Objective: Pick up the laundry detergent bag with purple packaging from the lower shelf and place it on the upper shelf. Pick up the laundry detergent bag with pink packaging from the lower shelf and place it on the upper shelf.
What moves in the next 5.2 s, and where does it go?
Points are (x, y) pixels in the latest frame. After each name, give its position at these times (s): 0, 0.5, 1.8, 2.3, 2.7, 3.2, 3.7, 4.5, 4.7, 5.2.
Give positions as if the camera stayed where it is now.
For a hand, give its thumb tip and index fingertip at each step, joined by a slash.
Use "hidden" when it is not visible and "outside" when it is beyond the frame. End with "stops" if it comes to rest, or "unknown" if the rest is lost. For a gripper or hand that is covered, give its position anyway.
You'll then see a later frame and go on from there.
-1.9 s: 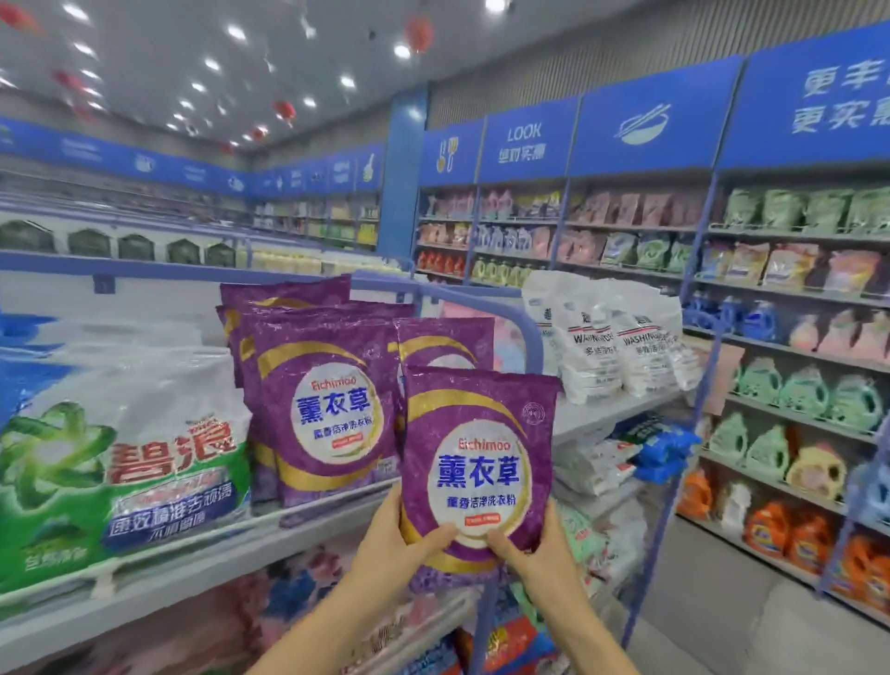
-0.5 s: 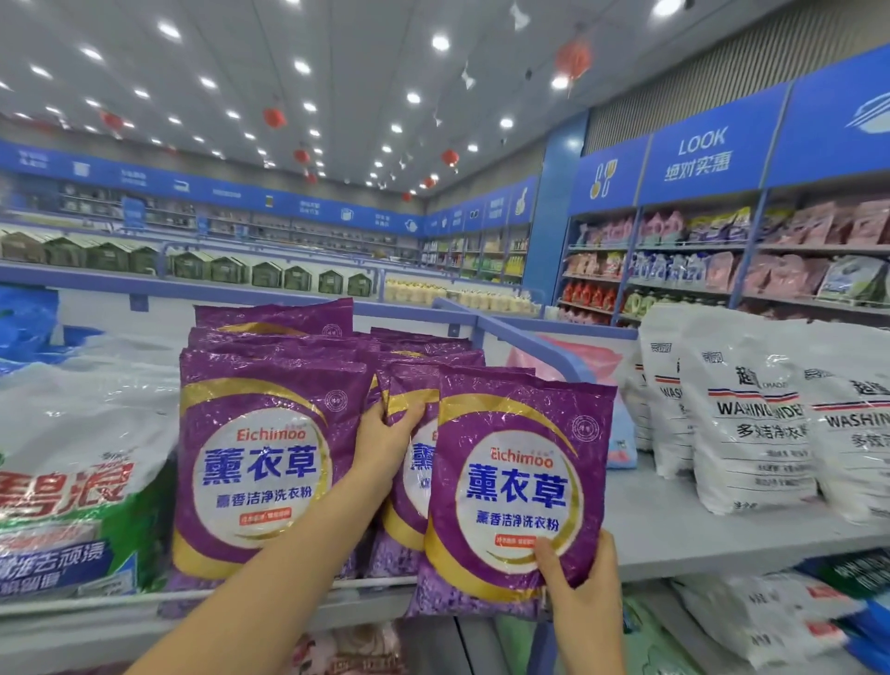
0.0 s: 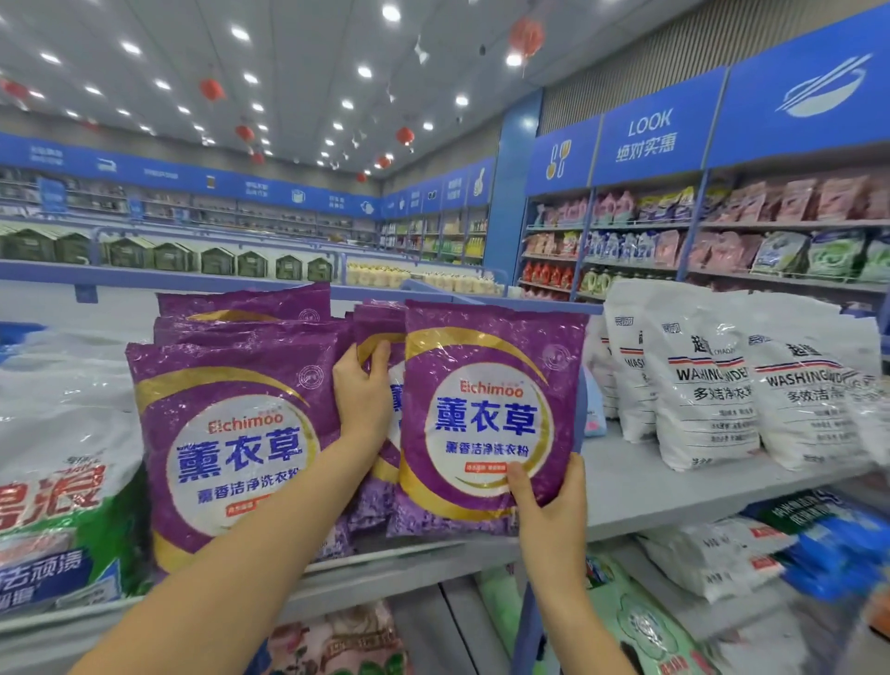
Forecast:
purple lavender detergent bag: (487, 420) (466, 456) (429, 443) stops
purple lavender detergent bag: (387, 404) (386, 396) (431, 336) (431, 336) (431, 336) hidden hidden hidden hidden hidden
left hand: (382, 341)/(390, 347) (354, 339)/(370, 347) (466, 500)/(453, 431) (442, 463)/(421, 396) (411, 479)/(379, 414) outside unknown
right hand: (507, 459)/(529, 443) (479, 483)/(511, 463) (492, 415)/(508, 396) (453, 424)/(475, 374) (437, 465)/(457, 409) (111, 651)/(123, 617) unknown

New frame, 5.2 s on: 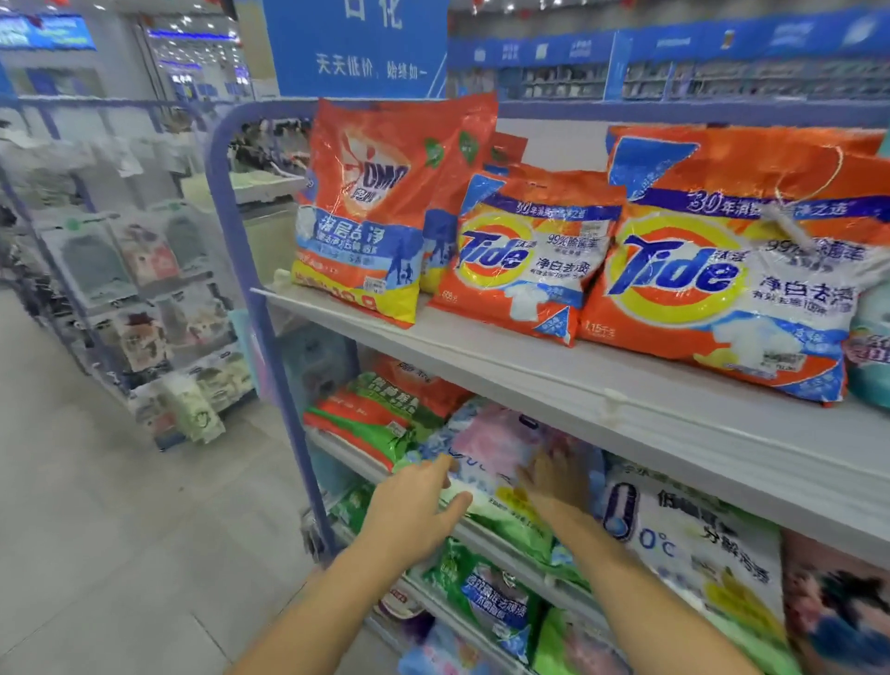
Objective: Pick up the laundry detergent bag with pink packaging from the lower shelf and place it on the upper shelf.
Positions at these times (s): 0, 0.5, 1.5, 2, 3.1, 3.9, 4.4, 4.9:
pink and blue OMO detergent bag: (512, 443) (498, 424) (413, 544) outside hidden hidden hidden hidden
left hand: (472, 482)/(460, 455) (442, 429)/(440, 440) (415, 523)/(447, 517) outside unknown
right hand: (515, 461)/(535, 455) (521, 440)/(531, 448) (509, 598)/(519, 586) outside unknown

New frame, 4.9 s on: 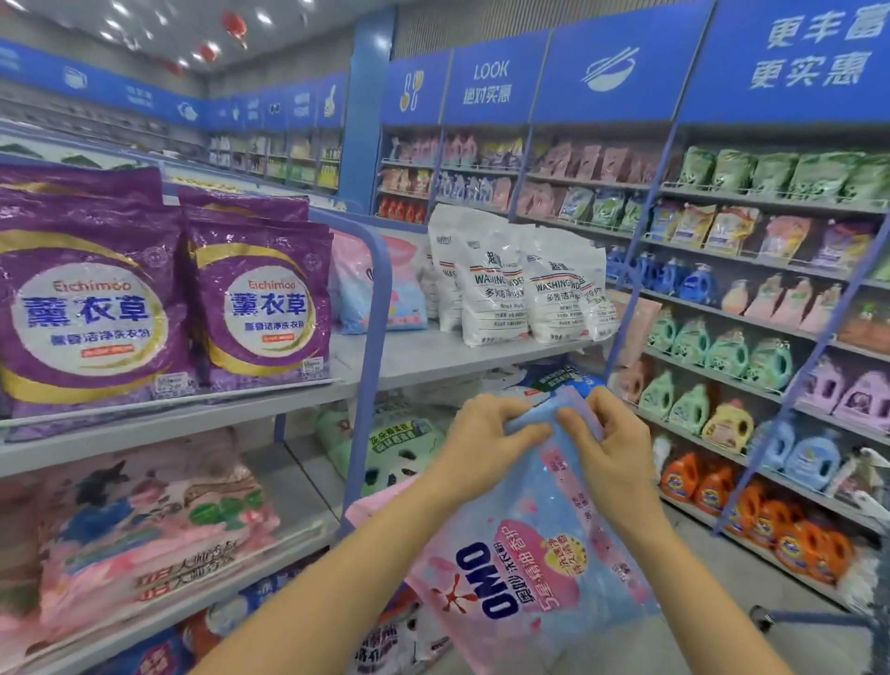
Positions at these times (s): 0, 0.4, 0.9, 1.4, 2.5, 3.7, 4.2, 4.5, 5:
pink and blue OMO detergent bag: (515, 536) (517, 398) (487, 330) (445, 281) (429, 288) (414, 298) (416, 293) stops
left hand: (553, 420)/(524, 447) (546, 318)/(537, 335) (482, 264)/(476, 278) (455, 202)/(446, 218) (399, 261)/(387, 293) (417, 237)/(383, 224) (404, 281)/(386, 286) (390, 269)/(373, 298) (388, 261)/(390, 286)
right hand: (562, 399)/(585, 433) (581, 373)/(574, 392) (527, 321)/(538, 328) (479, 262)/(489, 272) (454, 288)/(466, 276) (449, 258)/(452, 265) (440, 239)/(441, 246) (444, 245)/(442, 254) (444, 247)/(434, 257)

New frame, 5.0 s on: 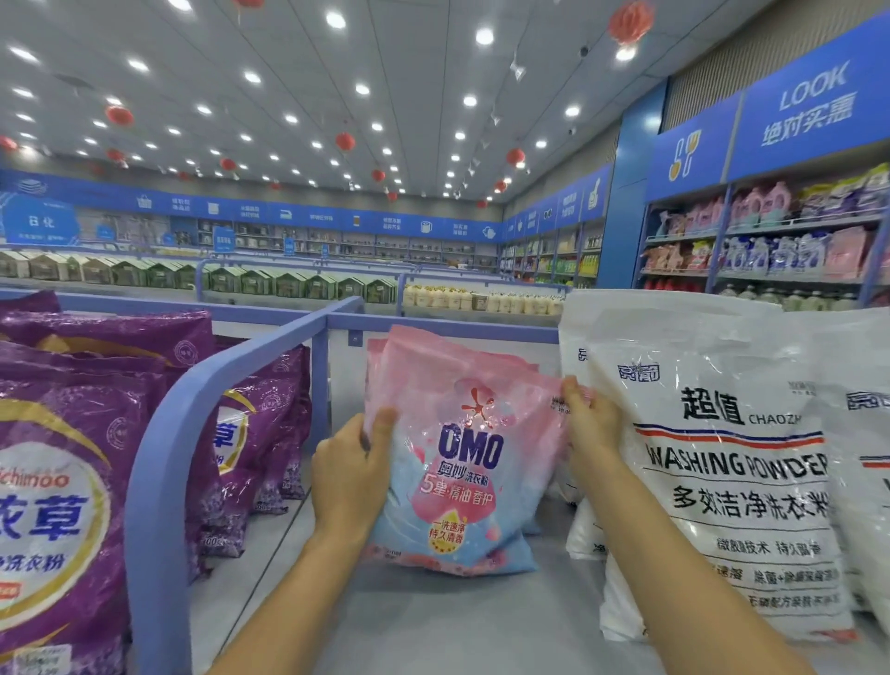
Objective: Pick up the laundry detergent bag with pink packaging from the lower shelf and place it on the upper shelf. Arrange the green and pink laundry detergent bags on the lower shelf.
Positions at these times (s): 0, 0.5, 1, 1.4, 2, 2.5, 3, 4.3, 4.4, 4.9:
pink and blue OMO detergent bag: (466, 457) (459, 459) (458, 464) (457, 461) (459, 468) (447, 466) (429, 488) hidden hidden hidden
left hand: (384, 407)/(371, 461) (373, 414)/(366, 464) (402, 457)/(363, 455) (415, 454)/(360, 456) (396, 460)/(369, 465) (416, 505)/(395, 447) (412, 584)/(409, 494) unknown
right hand: (565, 371)/(551, 388) (551, 356)/(549, 385) (510, 473)/(530, 465) (476, 485)/(521, 471) (510, 472)/(562, 441) (425, 523)/(450, 463) (445, 568)/(471, 497) unknown

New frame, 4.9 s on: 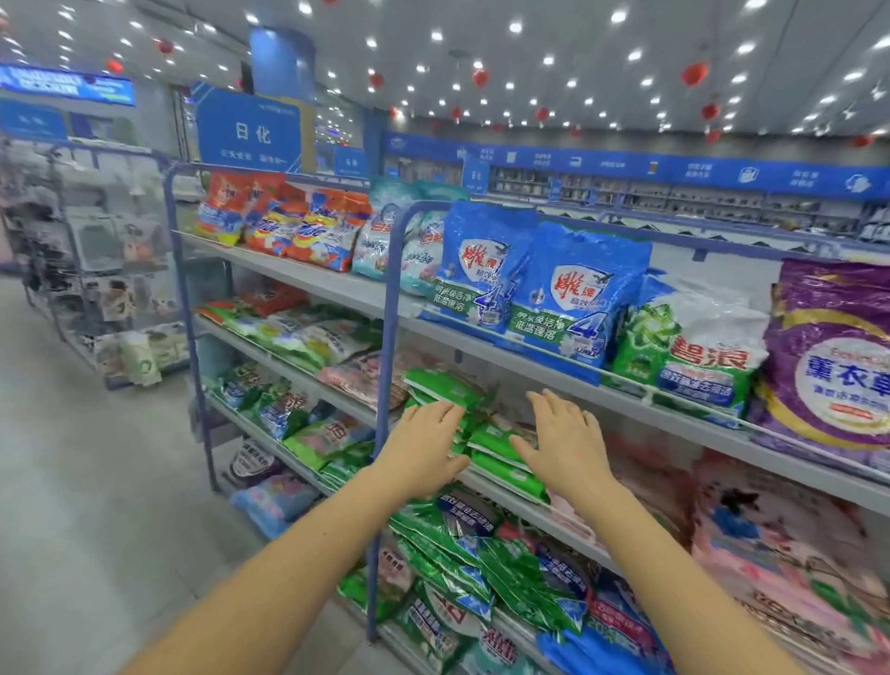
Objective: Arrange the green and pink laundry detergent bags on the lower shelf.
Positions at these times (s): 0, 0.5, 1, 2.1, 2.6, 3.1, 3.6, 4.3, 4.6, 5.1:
flat green soap powder bag: (445, 387) (445, 387) (457, 396) (496, 424) (535, 459) (526, 457) (533, 458) (569, 457) (569, 457) hidden
pink floral Liby detergent bag: (362, 377) (362, 377) (362, 377) (362, 377) (362, 377) (362, 377) (362, 377) (362, 377) (373, 368) (387, 389)
left hand: (475, 450)/(469, 396) (436, 395)/(433, 367) (432, 370)/(425, 364) (474, 371)/(463, 374) (498, 409)/(501, 407) (502, 408)/(507, 413) (464, 422)/(468, 400) (329, 381)/(333, 372) (327, 351)/(335, 344) (360, 359)/(364, 357)
right hand: (510, 426)/(529, 382) (465, 396)/(483, 373) (467, 382)/(482, 397) (507, 392)/(514, 394) (540, 427)/(544, 433) (513, 418)/(529, 411) (513, 426)/(525, 443) (336, 376)/(338, 373) (365, 360)/(378, 362) (377, 370)/(390, 373)

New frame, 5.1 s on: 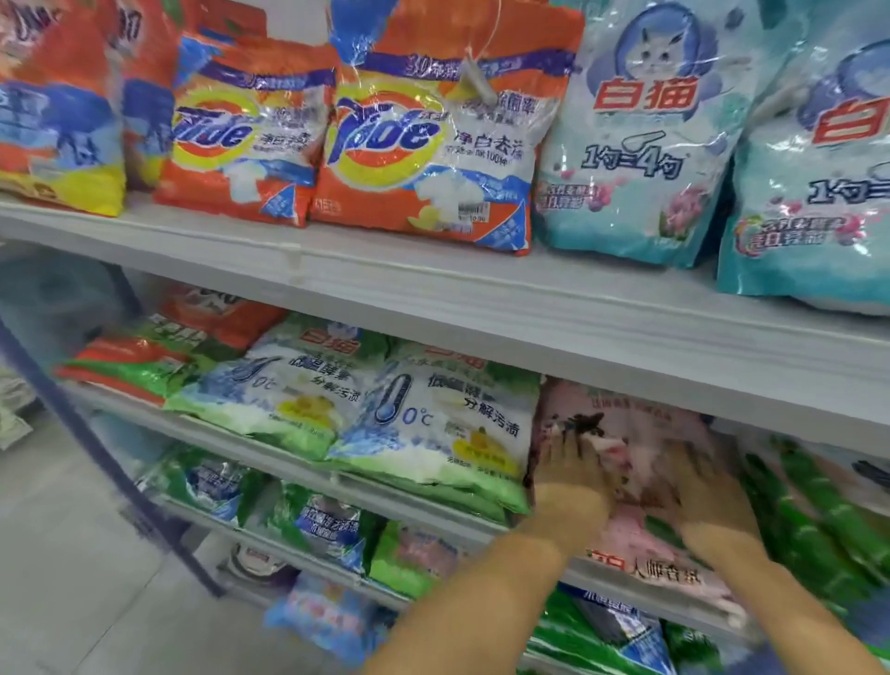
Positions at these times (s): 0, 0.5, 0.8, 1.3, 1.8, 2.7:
pink floral Liby detergent bag: (629, 487) (629, 472) (625, 467) (623, 470) (623, 474) (632, 473)
left hand: (605, 465)/(577, 438) (620, 501)/(584, 445) (636, 505)/(609, 442) (630, 509)/(609, 448) (638, 513)/(615, 441) (639, 533)/(613, 467)
right hand: (656, 483)/(661, 470) (648, 501)/(662, 461) (636, 480)/(657, 442) (639, 500)/(659, 454) (647, 500)/(672, 457) (629, 516)/(648, 467)

